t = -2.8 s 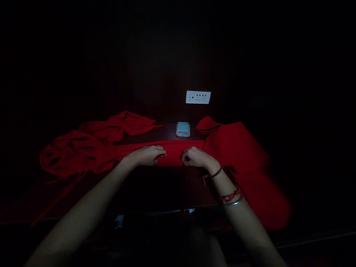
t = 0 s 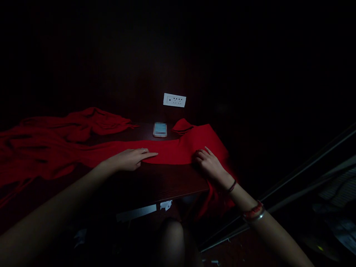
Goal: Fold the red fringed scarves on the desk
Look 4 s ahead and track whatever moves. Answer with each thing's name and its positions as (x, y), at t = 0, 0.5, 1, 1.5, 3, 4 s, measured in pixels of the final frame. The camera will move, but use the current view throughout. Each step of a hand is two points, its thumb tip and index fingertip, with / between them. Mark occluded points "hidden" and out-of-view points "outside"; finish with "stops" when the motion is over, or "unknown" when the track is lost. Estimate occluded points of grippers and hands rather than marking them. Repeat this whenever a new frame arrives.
red fringed scarf: (166, 152) (164, 151) (165, 152) (166, 151) (163, 152) (153, 154)
left hand: (140, 161)/(156, 154) (134, 152)/(142, 150) (139, 156)/(149, 153) (133, 155)/(150, 154) (133, 160)/(139, 161) (137, 145)/(138, 143)
right hand: (199, 161)/(195, 160) (198, 161)/(196, 158) (199, 160)/(195, 158) (199, 159)/(198, 160) (198, 162)/(196, 161) (171, 164)/(166, 162)

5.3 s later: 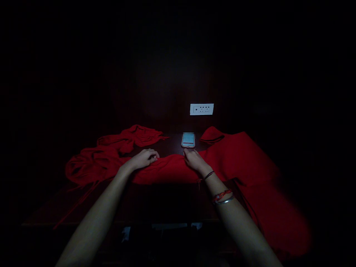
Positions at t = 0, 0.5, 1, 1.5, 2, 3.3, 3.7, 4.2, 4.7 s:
red fringed scarf: (171, 168) (171, 168) (172, 168) (176, 169) (176, 169) (178, 163) (170, 163) (176, 164) (176, 163)
left hand: (157, 158)/(158, 160) (157, 159)/(157, 157) (156, 157)/(157, 156) (161, 163)/(163, 165) (160, 160)/(161, 162) (159, 147)/(158, 150) (159, 161)/(160, 155) (165, 177)/(173, 169) (167, 172)/(169, 172)

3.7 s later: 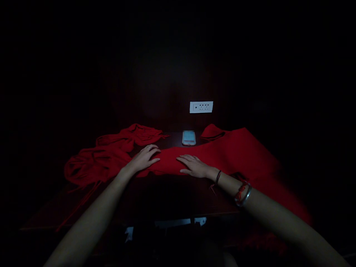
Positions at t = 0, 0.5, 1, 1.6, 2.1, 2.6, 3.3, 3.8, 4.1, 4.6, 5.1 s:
red fringed scarf: (171, 161) (178, 161) (178, 160) (178, 162) (168, 163) (162, 163) (162, 163) (164, 163) (162, 161) (163, 163) (164, 164)
left hand: (161, 159)/(162, 153) (168, 175)/(175, 167) (170, 170)/(171, 170) (160, 174)/(171, 176) (148, 151)/(148, 150) (140, 154)/(143, 153) (141, 161)/(143, 162) (139, 154)/(141, 155) (137, 143)/(140, 144) (146, 154)/(149, 151) (157, 175)/(157, 169)
right hand: (181, 169)/(177, 158) (186, 174)/(182, 165) (186, 176)/(186, 173) (187, 174)/(186, 176) (174, 150)/(173, 151) (166, 156)/(162, 156) (169, 153)/(170, 156) (173, 151)/(174, 148) (169, 158)/(175, 147) (167, 161)/(176, 153) (168, 159)/(172, 150)

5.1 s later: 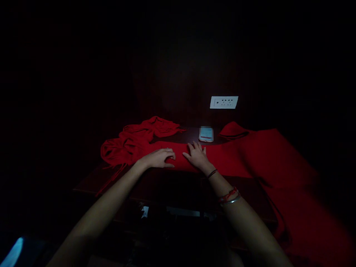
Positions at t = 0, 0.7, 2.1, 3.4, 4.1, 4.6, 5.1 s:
red fringed scarf: (180, 157) (186, 158) (189, 158) (189, 156) (200, 158) (200, 158) (203, 159)
left hand: (173, 167)/(173, 161) (171, 164)/(176, 164) (169, 166)/(181, 164) (175, 165)/(179, 168) (191, 161)/(194, 156) (194, 168)/(197, 156) (192, 168)/(197, 156)
right hand: (184, 153)/(189, 145) (198, 170)/(198, 171) (201, 171)/(195, 167) (199, 167)/(198, 168) (205, 176)/(196, 171) (206, 173)/(204, 161) unknown

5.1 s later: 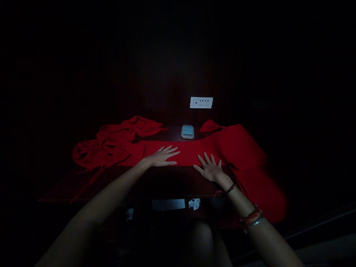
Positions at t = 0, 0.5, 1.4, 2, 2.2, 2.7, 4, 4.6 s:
red fringed scarf: (185, 154) (188, 153) (185, 154) (181, 153) (185, 154) (182, 153) (225, 152) (195, 153)
left hand: (176, 163)/(180, 152) (176, 158)/(179, 150) (178, 157)/(176, 149) (181, 150)/(181, 144) (181, 151)/(180, 145) (179, 144)/(180, 142) (240, 121)/(243, 118) (183, 161)/(186, 149)

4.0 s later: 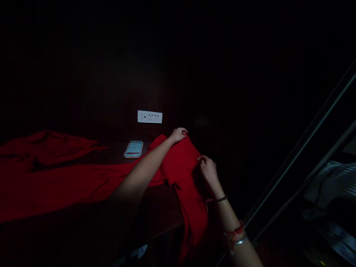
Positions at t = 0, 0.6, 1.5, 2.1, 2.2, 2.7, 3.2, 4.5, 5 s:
red fringed scarf: (172, 169) (135, 178) (107, 181) (106, 183) (107, 183) (106, 179) (112, 176) (101, 183) (106, 182)
left hand: (185, 136)/(187, 133) (118, 192)/(125, 173) (58, 207)/(72, 184) (67, 178)/(77, 168) (69, 179)/(84, 167) (19, 178)/(38, 172) (52, 199)/(86, 182) unknown
right hand: (203, 162)/(196, 160) (151, 184)/(148, 181) (139, 159)/(136, 157) (140, 171)/(136, 172) (141, 177)/(137, 178) (141, 191)/(138, 185) (143, 177)/(139, 179) (142, 186)/(138, 182) (134, 178)/(131, 179)

